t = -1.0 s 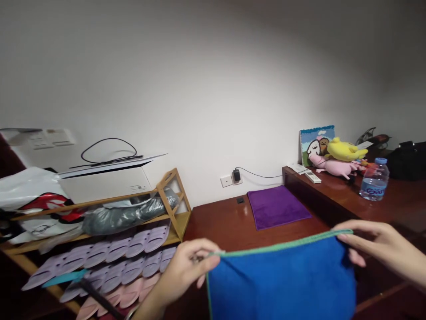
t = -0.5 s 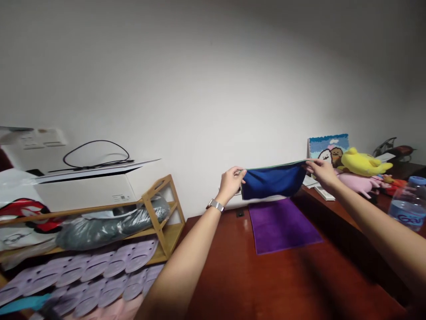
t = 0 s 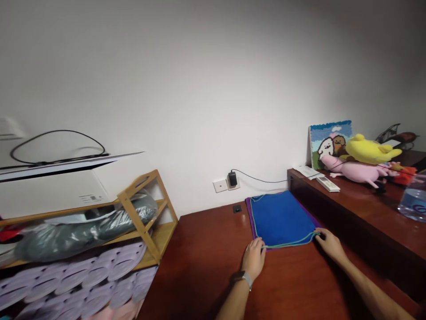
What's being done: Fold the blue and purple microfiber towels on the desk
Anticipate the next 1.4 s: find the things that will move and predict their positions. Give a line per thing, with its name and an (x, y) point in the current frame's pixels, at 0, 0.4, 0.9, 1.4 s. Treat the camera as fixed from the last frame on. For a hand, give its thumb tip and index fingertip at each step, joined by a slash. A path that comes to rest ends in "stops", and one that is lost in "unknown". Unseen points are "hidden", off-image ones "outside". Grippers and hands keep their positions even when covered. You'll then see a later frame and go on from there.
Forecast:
left hand: (264, 246)/(267, 246) (262, 253)/(268, 248) stops

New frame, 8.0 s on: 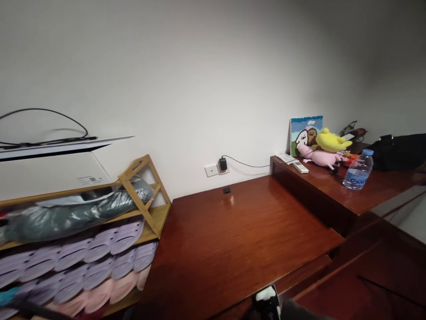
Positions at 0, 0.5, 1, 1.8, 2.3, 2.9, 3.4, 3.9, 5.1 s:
blue towel with green trim: hidden hidden (296, 274) (179, 219) (187, 233) (186, 237) (168, 220) (158, 180) (162, 215)
purple microfiber towel: hidden hidden (295, 237) (166, 185) (178, 209) (179, 210) (176, 196) (164, 160) (180, 210)
plain blue towel with white tag: hidden hidden (291, 202) (195, 214) (202, 223) (161, 237) (160, 236) (185, 195) (230, 215)

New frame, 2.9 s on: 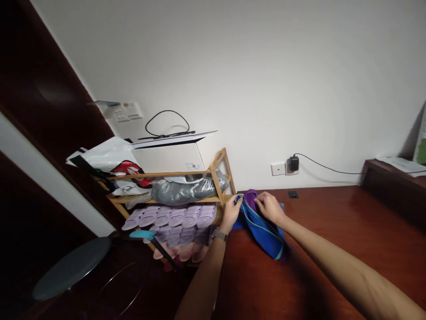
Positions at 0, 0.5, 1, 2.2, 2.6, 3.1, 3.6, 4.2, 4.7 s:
blue towel with green trim: (262, 233) (251, 212) (241, 169) (241, 202) stops
purple microfiber towel: (252, 201) (252, 187) (243, 148) (259, 202) stops
plain blue towel with white tag: (238, 224) (241, 225) (261, 189) (348, 238) (340, 239) (318, 247) (357, 290) (335, 225) (332, 270)
left hand: (244, 199)/(242, 197) (235, 175)/(232, 176) unknown
right hand: (256, 199)/(254, 203) (261, 167)/(259, 171) (253, 146)/(249, 147) (338, 182)/(313, 171) (374, 190)/(351, 179) (424, 235)/(416, 240) outside outside outside

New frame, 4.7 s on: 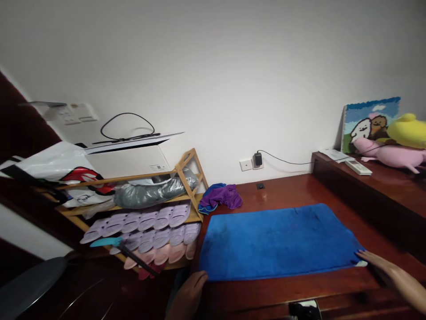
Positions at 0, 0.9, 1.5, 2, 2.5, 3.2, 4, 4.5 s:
plain blue towel with white tag: (280, 242) (284, 260) (281, 258) (283, 257) (279, 258) (277, 259) (278, 254) (274, 255)
left hand: (194, 287)/(210, 277) (196, 280)/(206, 270) (223, 237)/(223, 226) (227, 235)/(228, 225) (227, 234)/(227, 223) (222, 231)/(219, 221) (219, 229)/(217, 219) (248, 232)/(252, 227)

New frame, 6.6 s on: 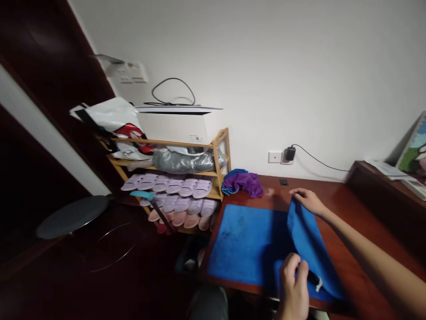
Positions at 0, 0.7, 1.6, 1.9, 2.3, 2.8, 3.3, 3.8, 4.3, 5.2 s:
plain blue towel with white tag: (276, 246) (255, 256) (256, 252) (256, 250) (254, 244) (294, 242) (294, 222) (306, 253) (284, 251) (282, 253)
left hand: (302, 258)/(303, 278) (214, 271)/(216, 268) (209, 276)/(211, 279) (208, 268)/(208, 274) (209, 237)/(207, 240) (229, 192)/(223, 189) (241, 200)/(231, 194) (242, 195)/(238, 193) (250, 217)/(254, 214) (271, 230)/(269, 217)
right hand: (294, 195)/(289, 194) (234, 207)/(230, 209) (229, 209)/(230, 208) (243, 205)/(246, 205) (283, 192)/(281, 195) (343, 188)/(336, 193) (378, 199)/(363, 196) (336, 175)/(328, 175) (286, 230)/(288, 220) (295, 229)/(297, 218)

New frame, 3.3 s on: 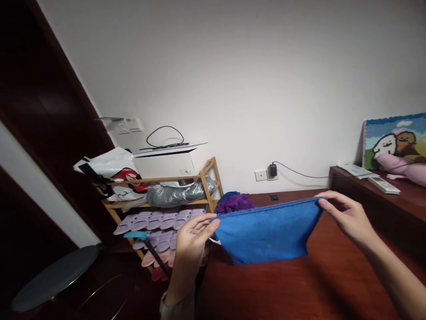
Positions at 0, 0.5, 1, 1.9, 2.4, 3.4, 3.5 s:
plain blue towel with white tag: (266, 232) (284, 261) (283, 270) (283, 273) stops
left hand: (219, 221)/(214, 217) (224, 217)/(222, 215) (244, 238)/(248, 235) (266, 249)/(263, 236) (263, 248)/(258, 233) (251, 237)/(247, 227) (252, 237)/(247, 227)
right hand: (318, 201)/(316, 200) (297, 186)/(295, 186) (280, 246)/(282, 235) (290, 244)/(291, 232) (290, 238)/(293, 227) stops

